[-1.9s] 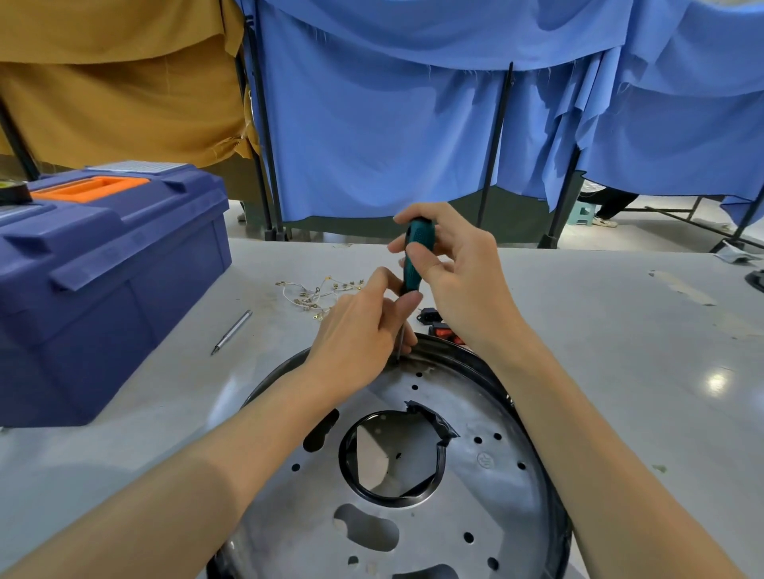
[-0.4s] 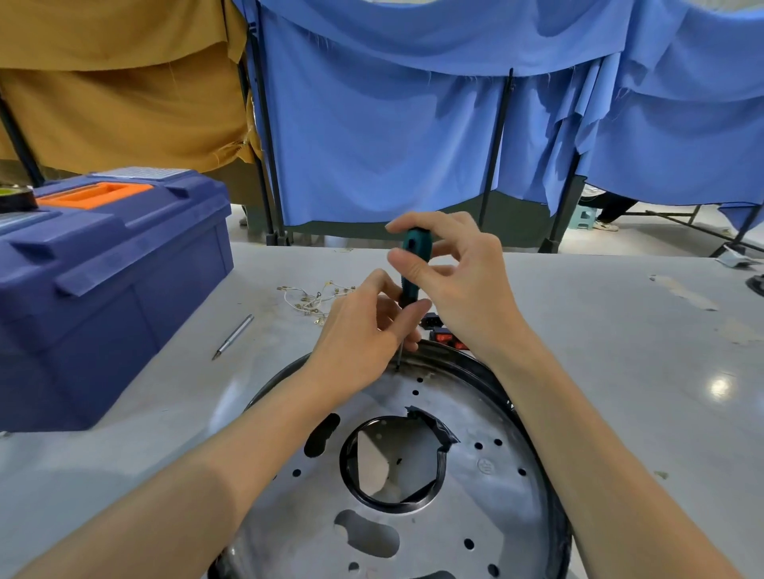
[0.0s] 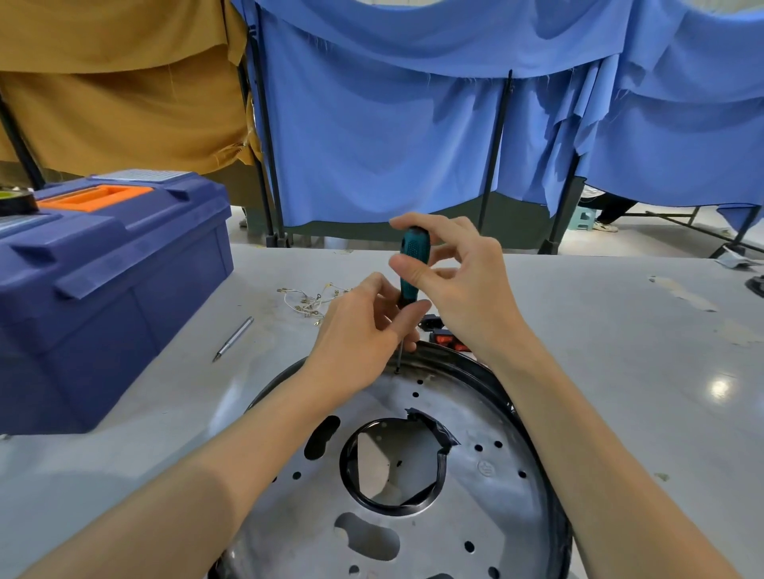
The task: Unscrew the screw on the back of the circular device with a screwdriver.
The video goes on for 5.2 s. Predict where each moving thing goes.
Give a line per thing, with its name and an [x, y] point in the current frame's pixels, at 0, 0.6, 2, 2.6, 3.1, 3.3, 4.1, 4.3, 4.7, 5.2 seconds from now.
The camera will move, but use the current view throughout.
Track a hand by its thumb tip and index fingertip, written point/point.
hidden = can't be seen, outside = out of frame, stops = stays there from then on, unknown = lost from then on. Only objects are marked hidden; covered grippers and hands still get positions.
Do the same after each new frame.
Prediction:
left hand: [424, 298]/[409, 308] [417, 287]/[408, 303] [410, 292]/[416, 292] [421, 298]/[409, 297] [420, 302]/[396, 306] [411, 289]/[421, 296] [408, 288]/[413, 302] [418, 298]/[413, 302] [414, 295]/[410, 304] [423, 297]/[406, 298]
right hand: [391, 257]/[391, 218] [404, 258]/[393, 211] [408, 257]/[394, 219] [385, 263]/[388, 222] [398, 257]/[398, 222] [415, 263]/[396, 225] [406, 259]/[396, 210] [387, 259]/[383, 226] [396, 258]/[387, 224] [385, 260]/[386, 230]

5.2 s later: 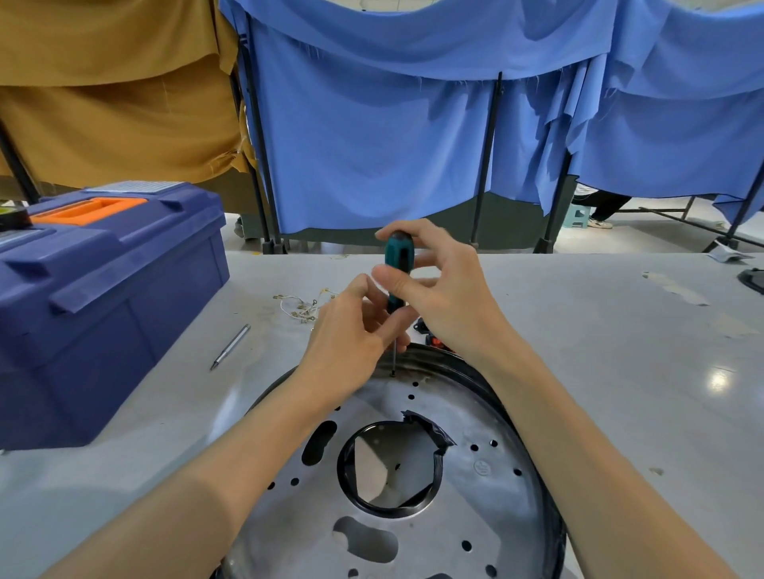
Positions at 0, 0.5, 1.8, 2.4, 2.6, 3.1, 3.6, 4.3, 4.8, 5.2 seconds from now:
left hand: [416, 301]/[400, 302] [421, 307]/[400, 293] [422, 309]/[404, 291] [404, 297]/[413, 303] [433, 314]/[404, 307] [422, 306]/[406, 311] [411, 297]/[403, 304] [420, 310]/[393, 309] [405, 297]/[411, 306] [402, 292]/[409, 300]
right hand: [378, 265]/[377, 235] [371, 269]/[375, 230] [374, 267]/[380, 224] [398, 267]/[385, 230] [371, 276]/[369, 242] [376, 266]/[376, 223] [399, 264]/[388, 217] [380, 265]/[377, 225] [389, 265]/[387, 216] [395, 264]/[389, 217]

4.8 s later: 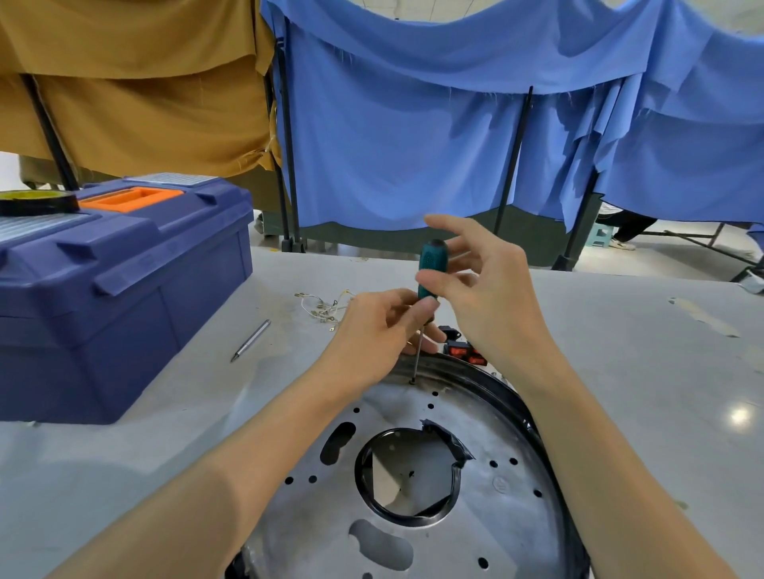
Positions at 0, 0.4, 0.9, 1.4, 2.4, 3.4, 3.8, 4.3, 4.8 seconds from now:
left hand: [431, 305]/[436, 314] [428, 299]/[435, 308] [437, 312]/[431, 310] [445, 312]/[429, 308] [445, 318]/[427, 309] [414, 391]/[407, 369] stops
right hand: [418, 272]/[421, 223] [425, 271]/[422, 225] [427, 270]/[413, 236] [404, 270]/[410, 234] [411, 270]/[409, 236] [428, 274]/[422, 231] [435, 274]/[427, 232] [419, 267]/[417, 239] [393, 271]/[400, 238]

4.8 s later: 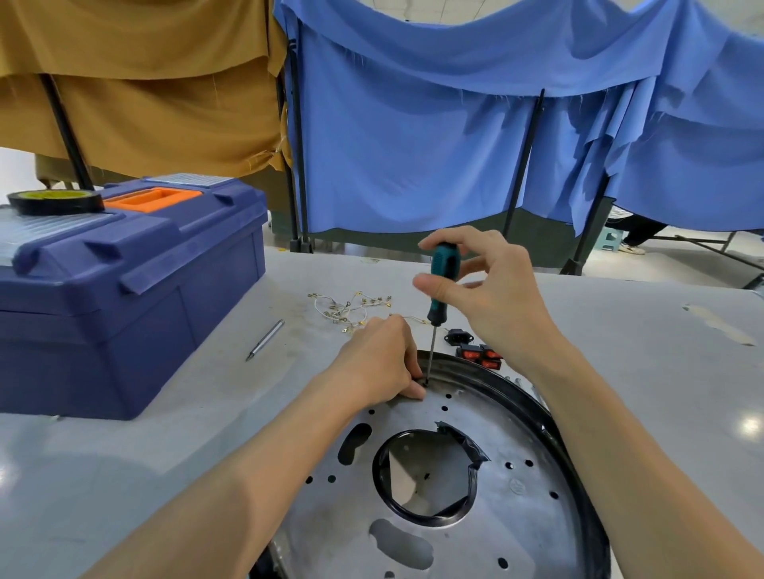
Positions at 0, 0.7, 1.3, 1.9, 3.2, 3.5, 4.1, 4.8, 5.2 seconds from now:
teal-handled screwdriver: [438, 308] [440, 308] [439, 307] [438, 307] [504, 270] [479, 342] [465, 359] stops
left hand: [428, 389]/[418, 374] [430, 386]/[418, 373] [430, 385]/[419, 371] [430, 384]/[418, 371] [426, 388]/[418, 375] [429, 387]/[422, 372] [433, 361]/[429, 354] [411, 353]/[428, 346] [415, 355]/[431, 343]
right hand: [413, 275]/[420, 242] [421, 268]/[429, 240] [445, 274]/[431, 228] [421, 271]/[430, 234] [508, 231]/[510, 190] [446, 378]/[448, 363] [464, 385]/[446, 384] [470, 381]/[451, 386] [470, 381]/[451, 386]

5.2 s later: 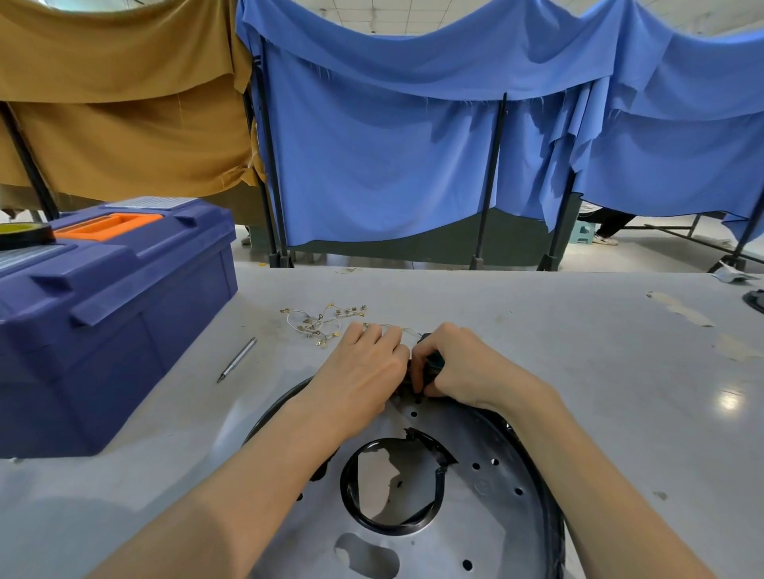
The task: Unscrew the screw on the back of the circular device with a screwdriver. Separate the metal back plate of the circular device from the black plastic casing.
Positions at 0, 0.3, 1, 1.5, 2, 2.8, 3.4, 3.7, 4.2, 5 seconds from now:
teal-handled screwdriver: [434, 364] [434, 364] [436, 361] [442, 340] [522, 333] [527, 362] [531, 388] [549, 383] [529, 367] [449, 364]
round metal back plate: [392, 503] [392, 503] [392, 503] [392, 503] [392, 503] [392, 503] [386, 487] [407, 444] [397, 306] [254, 323]
long silver screw: hidden hidden [392, 362] [409, 366] [503, 354] [520, 399] stops
left hand: [383, 363]/[399, 350] [379, 357]/[396, 348] [367, 339]/[383, 330] [378, 340]/[394, 340] [403, 367]/[406, 353] [396, 364]/[394, 360] [386, 359]/[384, 351] [383, 330]/[377, 313] [481, 394]/[460, 333] [271, 372]/[271, 362]
right hand: [438, 385]/[418, 391] [437, 384]/[417, 392] [431, 391]/[416, 392] [400, 356]/[408, 361] [487, 344]/[500, 360] [502, 355]/[527, 382] [462, 384]/[467, 389] [474, 361]/[486, 375] [501, 324]/[496, 336] [401, 395]/[422, 388]

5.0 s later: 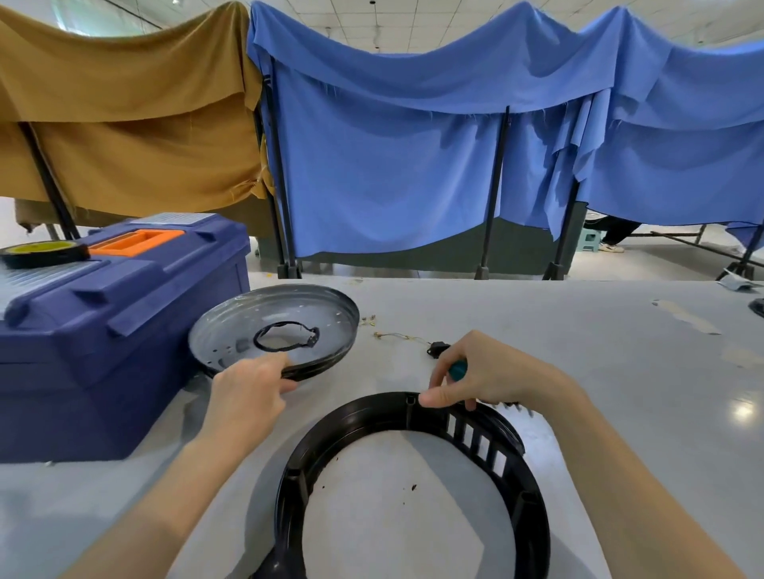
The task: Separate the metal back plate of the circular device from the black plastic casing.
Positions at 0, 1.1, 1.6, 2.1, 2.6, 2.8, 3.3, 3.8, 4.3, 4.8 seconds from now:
teal-handled screwdriver: [460, 371] hidden [524, 387] [524, 384] [437, 403] [423, 404] [492, 373] [456, 384] [391, 459] [438, 435]
round metal back plate: [275, 333] [277, 348] [285, 355] stops
black plastic ring casing: [409, 507] [406, 513] [410, 478] [391, 444] [307, 378] [304, 382] [300, 390] [296, 377] [280, 351] [282, 361]
small silver metal spacer: hidden hidden hidden hidden [297, 497] [297, 497] [297, 497] [297, 497] [297, 497] [399, 455]
left hand: [288, 380]/[288, 370] [322, 385]/[308, 384] [378, 340]/[379, 343] [331, 368]/[323, 376] [254, 360]/[255, 362] [250, 362]/[250, 363] [247, 360]/[245, 362] [241, 357]/[241, 362] [222, 353]/[216, 356] [226, 354]/[217, 359]
right hand: [414, 401]/[434, 395] [426, 407]/[452, 418] [448, 374]/[467, 393] [448, 349]/[471, 380] [409, 436]/[417, 407] [401, 421]/[415, 415] [490, 393]/[488, 394] [433, 404]/[447, 405] [282, 523]/[323, 467] [378, 451]/[376, 454]

